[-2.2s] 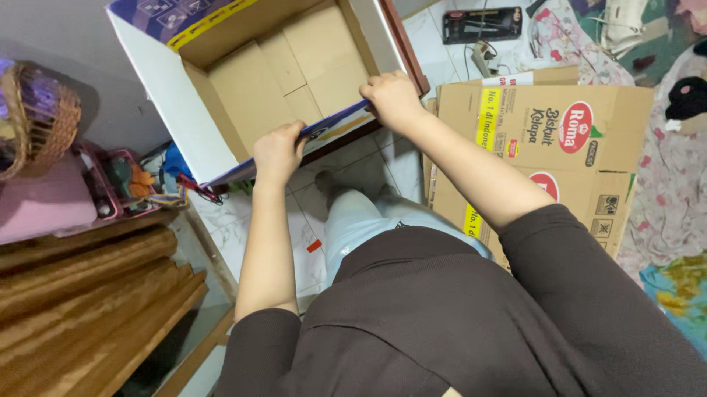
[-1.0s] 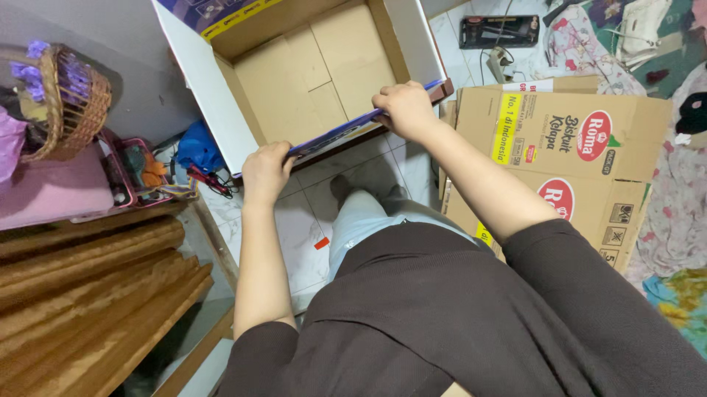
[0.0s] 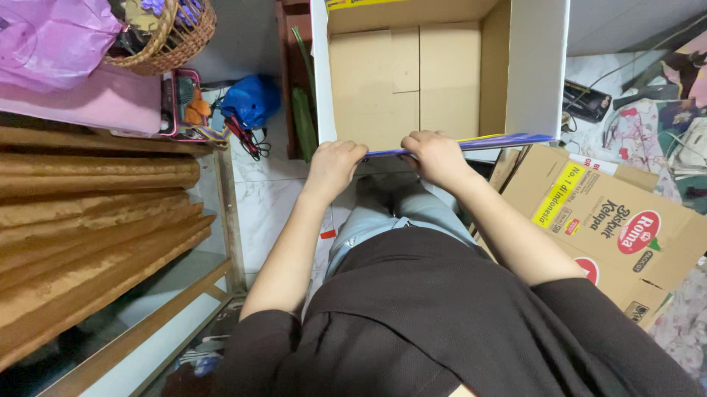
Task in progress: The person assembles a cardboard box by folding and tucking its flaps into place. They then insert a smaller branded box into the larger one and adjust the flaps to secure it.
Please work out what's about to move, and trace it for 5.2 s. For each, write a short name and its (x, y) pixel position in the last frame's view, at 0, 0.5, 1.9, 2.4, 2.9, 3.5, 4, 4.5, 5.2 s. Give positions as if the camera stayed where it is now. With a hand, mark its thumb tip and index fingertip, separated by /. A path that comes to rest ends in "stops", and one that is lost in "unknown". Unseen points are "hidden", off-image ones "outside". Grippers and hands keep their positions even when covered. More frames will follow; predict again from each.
open cardboard box with purple printed flaps: (420, 73) (419, 75) (413, 76) (415, 74) (417, 81) (422, 80) (433, 82) (435, 96) (442, 144)
left hand: (361, 158)/(362, 154) (389, 163)/(387, 154) (394, 143)/(380, 140) (394, 136)/(380, 132) (397, 112)/(378, 106) (396, 69)/(379, 65) (405, 79)/(397, 47) (410, 116)/(403, 94) (408, 215)/(407, 207)
right hand: (407, 159)/(410, 148) (454, 158)/(459, 149) (455, 158)/(461, 147) (455, 161)/(456, 145) (453, 159)/(455, 139) (452, 158)/(457, 126) (459, 157)/(466, 126) (467, 178)/(476, 160) (495, 231)/(498, 224)

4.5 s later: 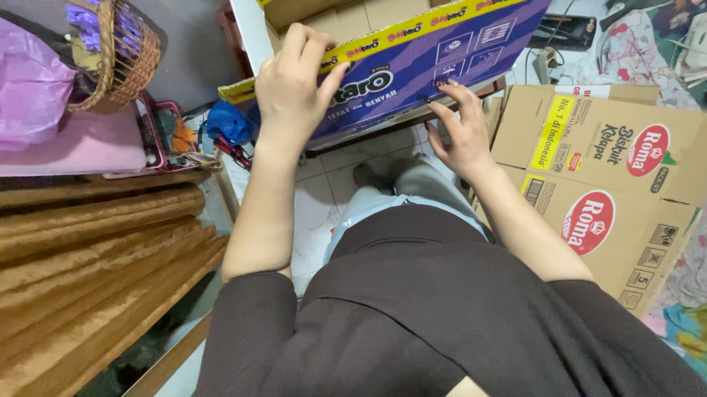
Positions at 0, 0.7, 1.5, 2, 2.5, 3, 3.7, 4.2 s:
open cardboard box with purple printed flaps: (370, 46) (386, 90) (406, 95) (406, 90) (396, 87) (395, 87) (397, 86) (393, 73)
left hand: (346, 69)/(330, 46) (369, 167)/(365, 159) (378, 173)/(373, 156) (360, 166)/(352, 134) (353, 146)/(353, 136) (378, 144)/(379, 133) (378, 138)/(385, 130) (379, 140)/(385, 128)
right hand: (432, 126)/(432, 103) (470, 170)/(468, 160) (469, 147)/(473, 109) (456, 134)/(462, 99) (433, 123)/(438, 112) (429, 127)/(438, 118) (428, 124)/(438, 117) (399, 134)/(399, 128)

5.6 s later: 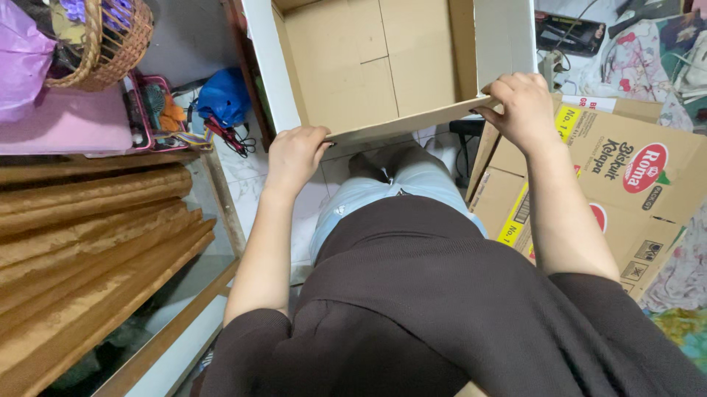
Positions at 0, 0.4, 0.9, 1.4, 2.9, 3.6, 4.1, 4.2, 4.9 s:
open cardboard box with purple printed flaps: (387, 50) (389, 49) (390, 52) (390, 58) (395, 65) (395, 65) (392, 64) (393, 65) (394, 74)
left hand: (330, 143)/(326, 136) (326, 142)/(325, 137) (327, 148)/(329, 143) (329, 155)/(331, 150) (339, 114)/(334, 89) (322, 23)/(308, 22) (315, 18)/(303, 15) (316, 21)/(304, 17) (311, 23)/(307, 19)
right hand: (477, 110)/(492, 101) (479, 108)/(494, 105) (482, 110)/(494, 108) (485, 116)/(498, 112) (442, 101)/(441, 90) (395, 14)/(394, 6) outside (411, 1)/outside outside

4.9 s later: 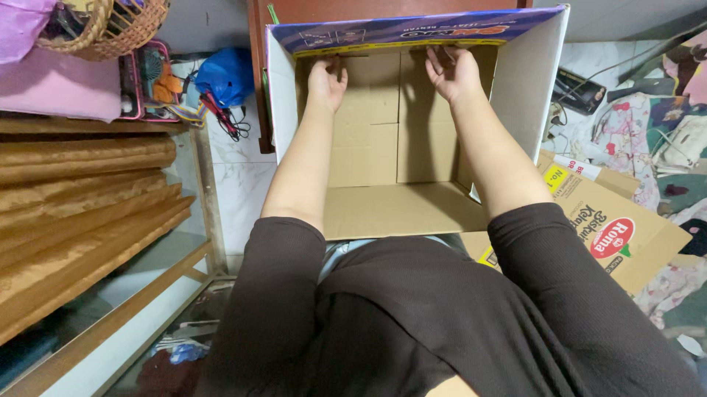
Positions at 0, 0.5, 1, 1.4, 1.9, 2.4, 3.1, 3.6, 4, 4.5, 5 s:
open cardboard box with purple printed flaps: (402, 124) (399, 114) (399, 108) (399, 109) (398, 135) (402, 120) (402, 112) (407, 112) (406, 109) (411, 111) (412, 113)
left hand: (328, 57)/(326, 50) (329, 66)/(326, 59) (327, 89)/(328, 83) (319, 106)/(320, 100) (318, 90)/(295, 60) (346, 27)/outside (341, 3)/outside outside outside outside outside
right hand: (449, 47)/(443, 42) (444, 53)/(437, 54) (446, 75)/(442, 73) (457, 102)/(451, 99) (468, 113)/(486, 81) (464, 21)/outside (452, 5)/outside (437, 2)/outside (436, 3)/outside (511, 7)/outside (504, 11)/outside

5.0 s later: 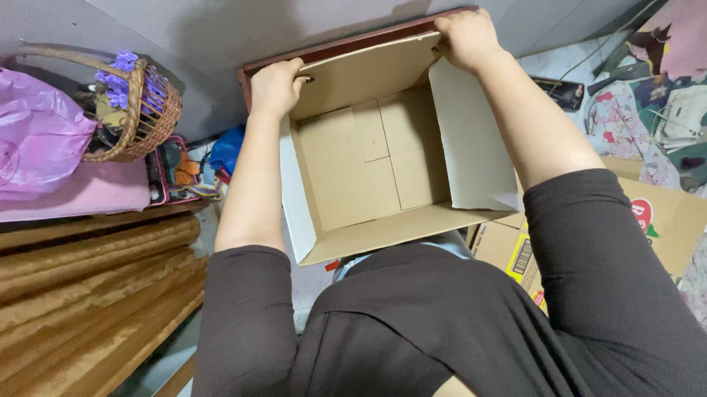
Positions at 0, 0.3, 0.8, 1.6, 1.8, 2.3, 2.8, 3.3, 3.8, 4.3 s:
open cardboard box with purple printed flaps: (389, 148) (390, 147) (392, 147) (386, 144) (392, 146) (424, 157) (419, 150) (393, 152) (378, 148) (388, 147)
left hand: (305, 79)/(296, 72) (306, 78)/(297, 70) (358, 103)/(358, 83) (420, 155)/(423, 157) (409, 152)/(414, 153) (474, 152)/(481, 131) (500, 155)/(544, 122) (477, 135)/(506, 125) (481, 134)/(488, 130) (485, 132)/(493, 132)
right hand: (440, 49)/(446, 35) (442, 56)/(443, 21) (501, 151)/(521, 118) (504, 180)/(521, 154) (510, 181)/(524, 158) (563, 217)/(579, 200) (516, 204)/(537, 189) (488, 179)/(511, 156) (486, 168)/(489, 157) (484, 168)/(484, 168)

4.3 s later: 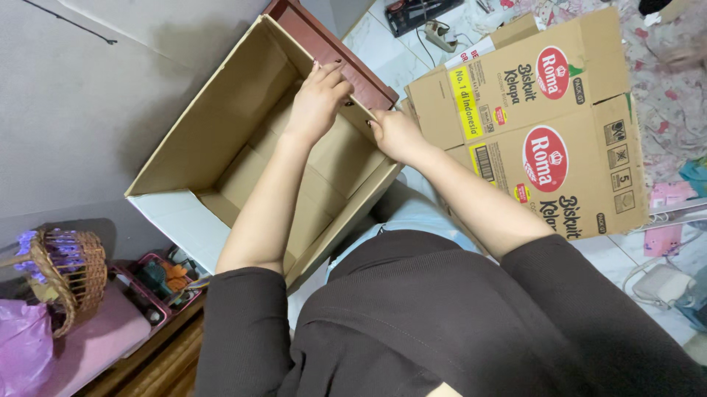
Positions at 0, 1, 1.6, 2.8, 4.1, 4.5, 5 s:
open cardboard box with purple printed flaps: (272, 161) (288, 164) (287, 159) (277, 153) (281, 169) (257, 195) (246, 169)
left hand: (341, 96)/(347, 92) (319, 70)/(326, 61) (318, 60)/(322, 55) (362, 101)/(367, 97) (358, 154)/(365, 127) (245, 244)/(233, 229) (228, 284)/(191, 273)
right hand: (372, 124)/(375, 123) (373, 124)/(378, 118) (363, 108)/(372, 107) (384, 129)/(384, 119) (398, 138)/(401, 122) (297, 215)/(281, 201) (238, 220)/(242, 228)

